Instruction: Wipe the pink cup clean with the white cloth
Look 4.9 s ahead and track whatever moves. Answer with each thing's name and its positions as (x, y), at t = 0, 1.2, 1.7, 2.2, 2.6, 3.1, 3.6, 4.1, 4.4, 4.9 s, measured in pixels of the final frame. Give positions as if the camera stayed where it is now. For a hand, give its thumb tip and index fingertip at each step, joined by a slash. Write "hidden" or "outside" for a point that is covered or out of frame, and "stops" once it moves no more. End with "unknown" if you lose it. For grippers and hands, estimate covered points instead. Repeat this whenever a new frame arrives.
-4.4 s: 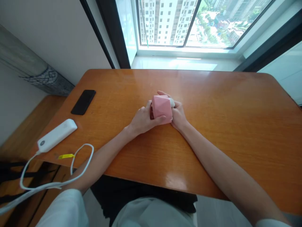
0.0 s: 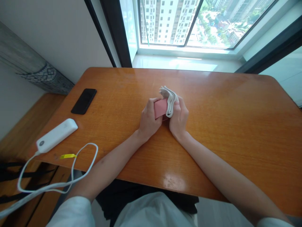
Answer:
pink faceted cup: (161, 108) (159, 109) (161, 107) (160, 109) (161, 108) (162, 107) (163, 109) (160, 115) (165, 108) (162, 109)
white cloth: (170, 101) (164, 103) (171, 102) (167, 103) (170, 103) (173, 102) (171, 101) (163, 102) (174, 99) (171, 101)
left hand: (161, 110)/(160, 101) (163, 110)/(161, 102) (160, 110)/(160, 101) (160, 110)/(160, 102) (160, 111)/(160, 101) (160, 111)/(160, 100) (168, 115)/(161, 103) (164, 112)/(163, 102) stops
right hand: (176, 102)/(167, 97) (172, 107)/(163, 96) (176, 105)/(168, 93) (174, 106)/(165, 95) (177, 104)/(167, 94) (181, 98)/(169, 96) (182, 105)/(172, 94) (162, 109)/(162, 95) (181, 98)/(170, 96) (177, 104)/(170, 94)

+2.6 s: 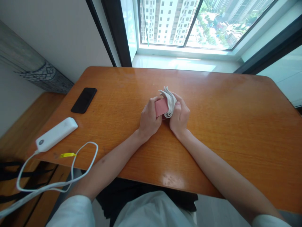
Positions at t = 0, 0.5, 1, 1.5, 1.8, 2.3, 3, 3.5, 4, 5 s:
pink faceted cup: (161, 107) (162, 107) (163, 108) (160, 114) (165, 107) (162, 108) (163, 109) (163, 108) (161, 108) hidden
white cloth: (170, 102) (173, 101) (171, 100) (163, 101) (174, 98) (171, 100) (170, 102) (172, 101) (169, 102) (164, 101)
left hand: (160, 110)/(160, 100) (160, 110)/(160, 100) (167, 114)/(161, 102) (164, 111)/(163, 101) stops
right hand: (177, 103)/(167, 93) (181, 97)/(169, 95) (182, 104)/(173, 93) (163, 107)/(163, 94) (181, 98)/(170, 95) (177, 103)/(170, 94) (178, 104)/(169, 94) (179, 104)/(171, 92) (177, 105)/(169, 94) (168, 109)/(161, 98)

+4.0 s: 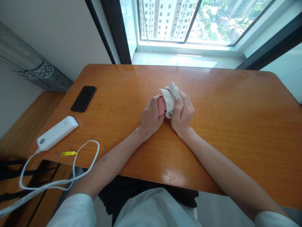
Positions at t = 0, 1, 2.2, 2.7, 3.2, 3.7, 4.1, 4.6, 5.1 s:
white cloth: (170, 99) (165, 99) (163, 98) (171, 98) (170, 100) (166, 97) (165, 97) (175, 98) (169, 97)
left hand: (164, 109)/(163, 98) (165, 109)/(163, 101) (165, 109)/(164, 101) (165, 107)/(162, 98) (164, 107)/(161, 98) (164, 109)/(163, 101) (165, 108)/(162, 100) (164, 108)/(161, 96) (167, 111)/(166, 104)
right hand: (178, 103)/(170, 91) (169, 106)/(162, 96) (166, 109)/(159, 96) (175, 102)/(167, 90) (176, 102)/(167, 91) (164, 108)/(157, 96) (162, 111)/(155, 98) (183, 95)/(171, 91) (170, 105)/(163, 93)

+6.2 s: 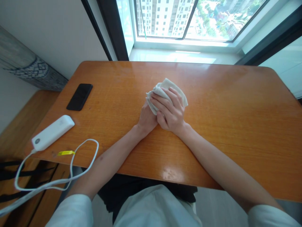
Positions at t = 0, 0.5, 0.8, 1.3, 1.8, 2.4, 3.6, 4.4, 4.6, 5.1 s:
pink faceted cup: hidden (164, 101) (160, 104) (164, 100) (166, 99) (166, 99) (163, 101) (156, 103) (158, 103) (162, 98)
white cloth: (164, 93) (172, 93) (169, 94) (173, 95) (177, 96) (177, 97) (174, 92) (165, 93) (166, 93) (174, 90)
left hand: (165, 108)/(164, 98) (167, 106)/(163, 95) (166, 105)/(163, 95) (166, 105)/(162, 94) (167, 105)/(162, 93) (168, 106)/(163, 93) (167, 111)/(160, 95) (163, 105)/(158, 96) (164, 104)/(158, 93) (165, 105)/(159, 91)
right hand: (162, 109)/(154, 96) (176, 99)/(168, 85) (173, 102)/(165, 88) (180, 97)/(172, 85) (186, 90)/(172, 88) (185, 88)/(172, 88) (180, 96)/(173, 83) (165, 97)/(170, 81) (169, 94)/(170, 82) (176, 89)/(171, 86)

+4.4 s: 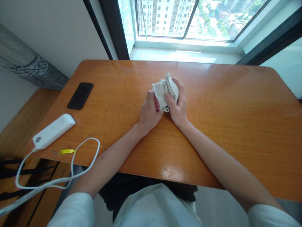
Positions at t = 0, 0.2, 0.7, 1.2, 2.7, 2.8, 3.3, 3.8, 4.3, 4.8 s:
pink faceted cup: (157, 102) (158, 102) (163, 97) (163, 97) (159, 100) (160, 99) (165, 97) (161, 102) (158, 107) (164, 97)
white cloth: (166, 91) (167, 91) (175, 89) (175, 89) (167, 92) (170, 92) (178, 89) (154, 103) (160, 97) (177, 90)
right hand: (165, 95)/(171, 79) (170, 93)/(171, 80) (177, 88)/(172, 85) (178, 89)/(172, 87) (167, 100)/(168, 85) (170, 98)/(171, 84) (179, 89)/(173, 86) (155, 116)/(150, 100) (161, 104)/(156, 92) (181, 89)/(173, 92)

